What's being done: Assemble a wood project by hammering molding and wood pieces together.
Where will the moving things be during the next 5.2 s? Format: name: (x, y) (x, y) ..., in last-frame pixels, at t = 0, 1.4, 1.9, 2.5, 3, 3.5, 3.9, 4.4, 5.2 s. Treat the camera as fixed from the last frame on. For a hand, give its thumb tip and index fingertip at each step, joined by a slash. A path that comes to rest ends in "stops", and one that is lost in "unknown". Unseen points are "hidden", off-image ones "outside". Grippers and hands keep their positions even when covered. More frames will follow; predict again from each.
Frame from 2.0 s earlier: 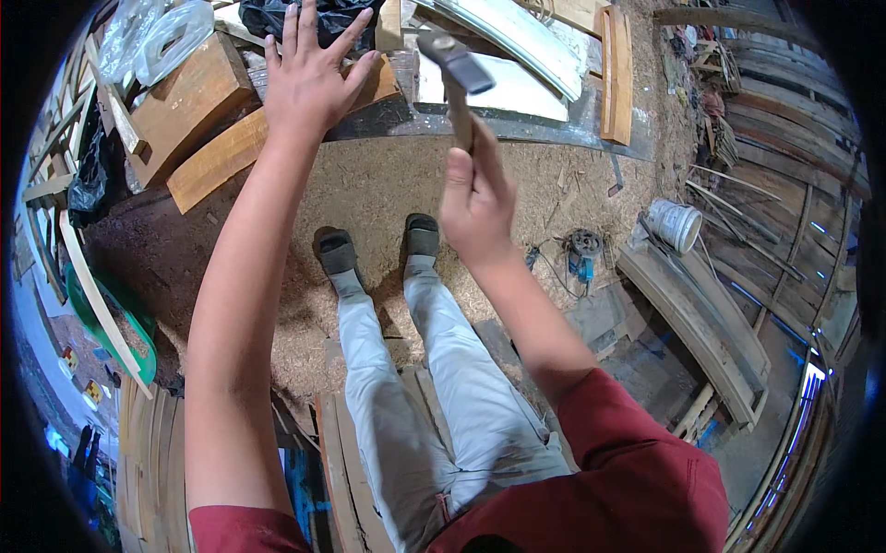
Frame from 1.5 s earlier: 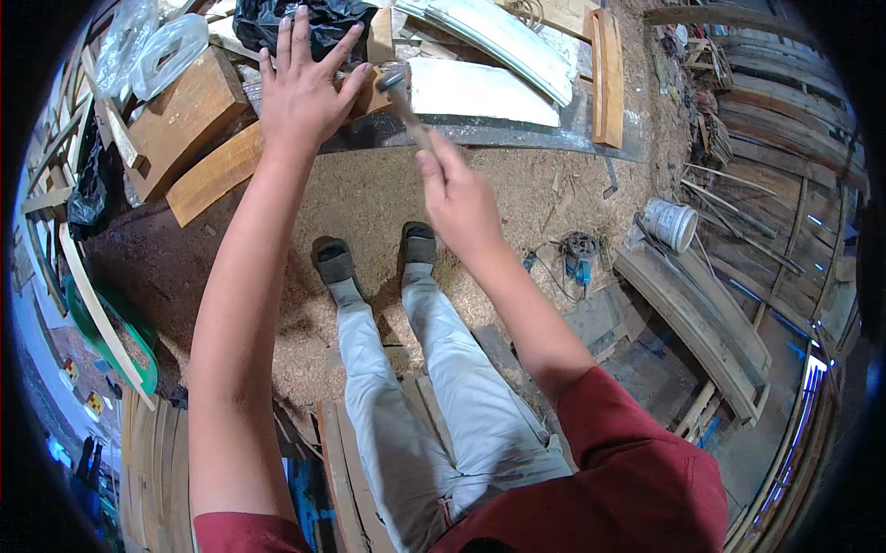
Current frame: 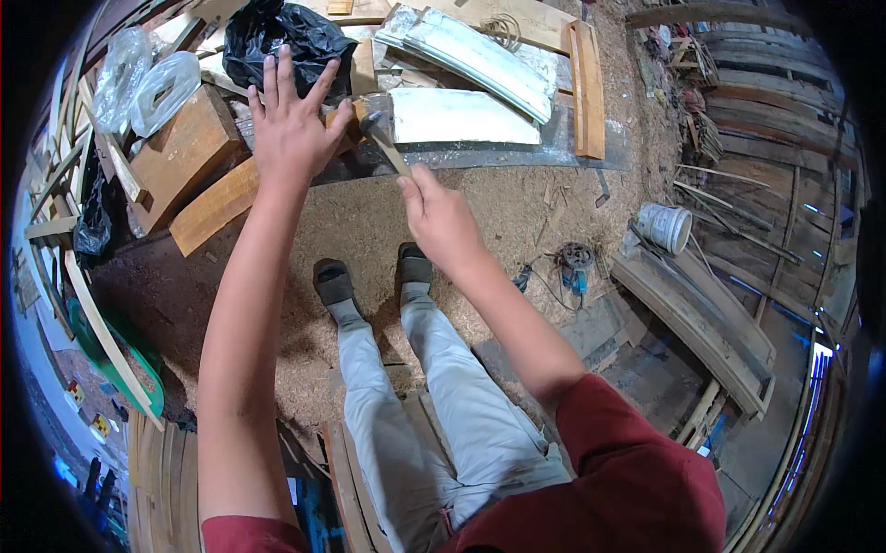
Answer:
wooden-handled hammer: (392, 152) (397, 152) (433, 102) (454, 84) stops
long slotted wooden piece: (263, 177) (263, 174) (268, 182) (518, 330) (721, 531) hidden hidden hidden hidden
left hand: (344, 98)/(337, 55) (341, 94)/(334, 48) (336, 171)/(319, 120) (501, 356)/(499, 239) (655, 534)/(776, 529) unknown
right hand: (405, 182)/(413, 182) (404, 184)/(418, 190) (436, 126)/(450, 117) (566, 429)/(655, 296) unknown

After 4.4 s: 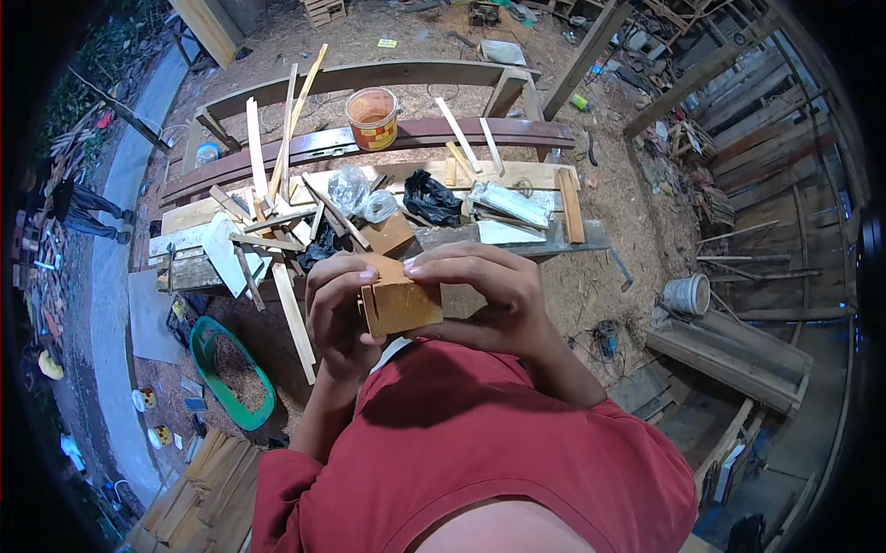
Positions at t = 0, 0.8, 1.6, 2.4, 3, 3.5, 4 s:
long slotted wooden piece: (396, 299) (379, 245) (333, 243) (336, 236) stops
left hand: (385, 344)/(363, 269) (366, 258)/(362, 224) (354, 239)/(342, 210) (338, 201)/(333, 196) (349, 200)/(340, 184) (347, 204)/(338, 183) (344, 180)/(342, 171)
right hand: (420, 331)/(412, 273) (397, 251)/(405, 204) (373, 191)/(380, 183) (366, 177)/(368, 163) (359, 189)/(356, 183) (355, 192)/(353, 188) (363, 162)/(363, 162)

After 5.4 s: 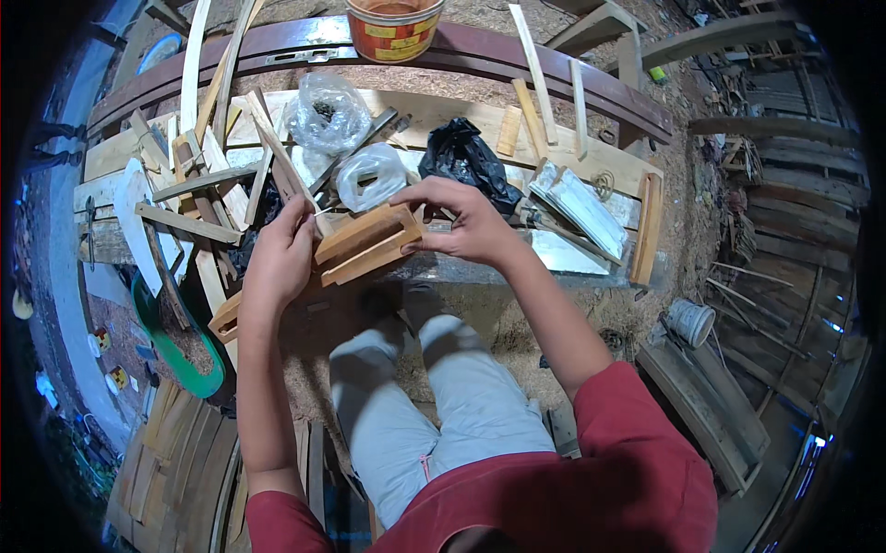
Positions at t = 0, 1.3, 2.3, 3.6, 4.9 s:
long slotted wooden piece: (316, 270) (441, 273) (453, 270) stops
left hand: (310, 218)/(309, 217) (477, 268)/(480, 265) (482, 262)/(495, 260) (482, 265)/(492, 260) (485, 255)/(493, 252)
right hand: (407, 252)/(390, 195) (507, 275)/(512, 244) (554, 243)/(566, 232) stops

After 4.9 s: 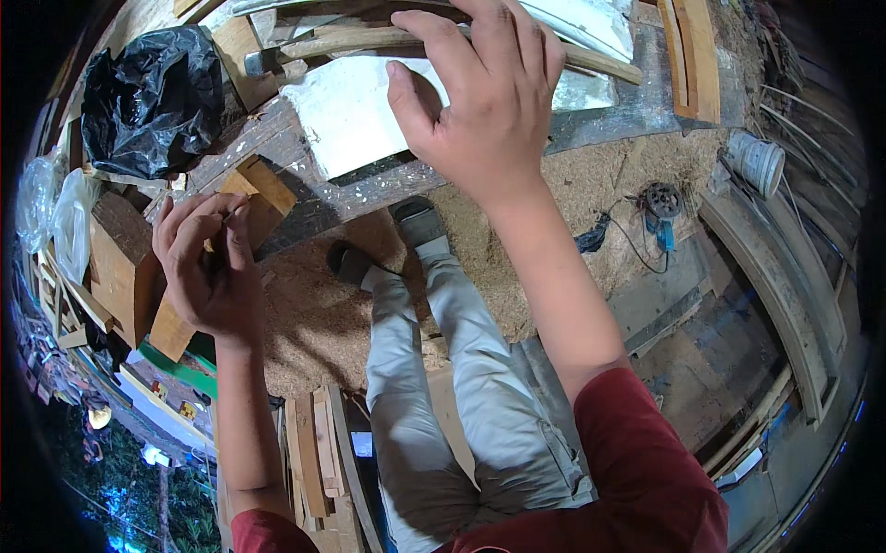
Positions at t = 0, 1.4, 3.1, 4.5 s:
wooden-handled hammer: (422, 39) (402, 105) (364, 237) (358, 243)
long slotted wooden piece: (221, 253) (195, 289) (197, 288) (201, 272)
left hand: (228, 210)/(214, 208) (260, 192)/(236, 201) (260, 191)/(243, 193) (218, 138)/(158, 98)
right hand: (404, 70)/(412, 17) (398, 112)/(409, 119) (385, 293)/(375, 219) (373, 308)/(369, 248)

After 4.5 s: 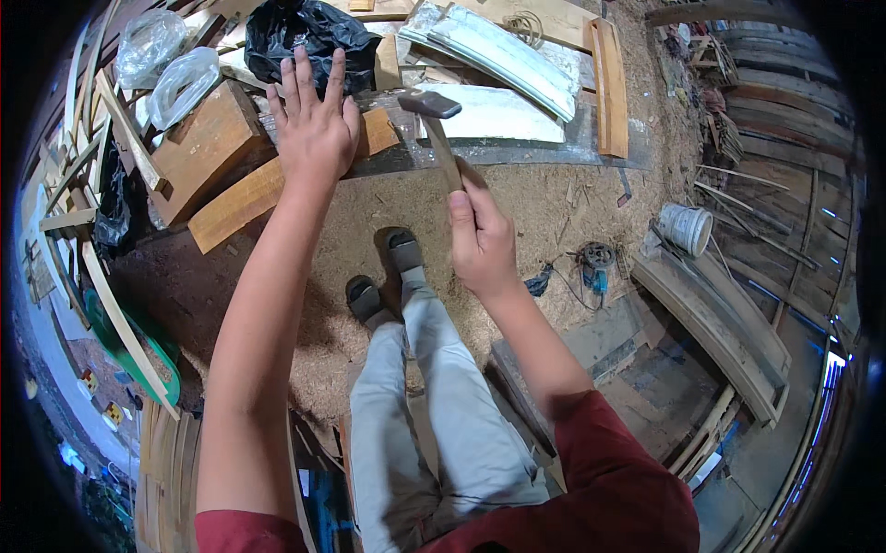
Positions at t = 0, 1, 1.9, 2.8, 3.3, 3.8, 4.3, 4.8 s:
wooden-handled hammer: (447, 160) (455, 152) (433, 150) (421, 151) (419, 156) (457, 156) (417, 155) (432, 159)
right hand: (447, 195)/(447, 169) (448, 191)/(450, 161) (441, 187)/(442, 160) (431, 185)/(438, 158) (433, 184)/(439, 159) (434, 193)/(436, 162) (427, 184)/(430, 160) (431, 187)/(437, 157)

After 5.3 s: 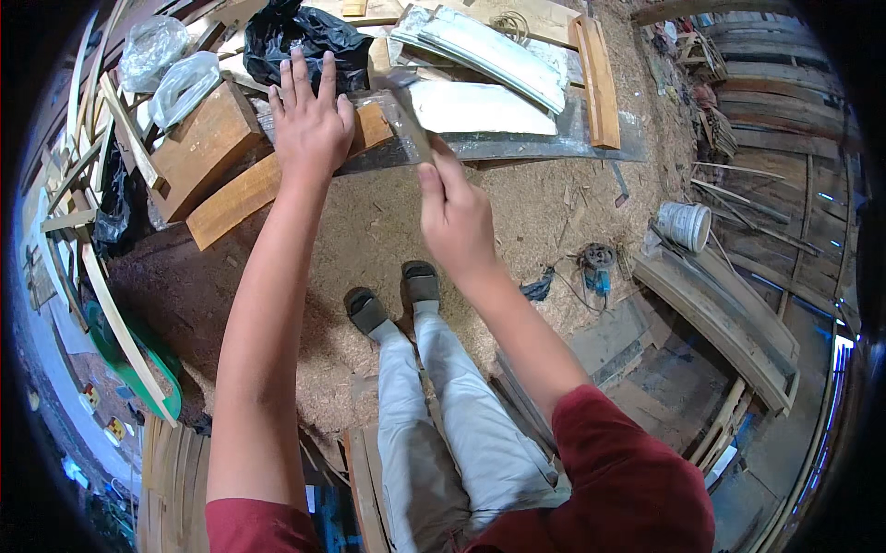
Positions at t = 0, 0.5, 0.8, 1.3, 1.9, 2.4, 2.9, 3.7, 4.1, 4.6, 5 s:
wooden-handled hammer: (419, 142) (412, 145) (415, 144) (447, 134) (435, 142) (418, 144) (445, 141) (738, 333) (773, 474) hidden hidden
long slotted wooden piece: (285, 171) (289, 172) (287, 170) (287, 172) (286, 172) (287, 175) (295, 168) (546, 525) outside hidden hidden
left hand: (340, 93)/(329, 50) (343, 93)/(332, 49) (340, 92)/(329, 50) (339, 94)/(326, 51) (338, 95)/(324, 53) (338, 98)/(323, 57) (351, 129)/(333, 97) (640, 508)/(662, 412) unknown
right hand: (424, 170)/(431, 142) (423, 175)/(430, 156) (423, 171)/(429, 146) (432, 164)/(436, 136) (425, 167)/(430, 139) (427, 173)/(431, 147) (446, 173)/(446, 157) (660, 434)/(704, 329) (692, 544)/(736, 506) unknown

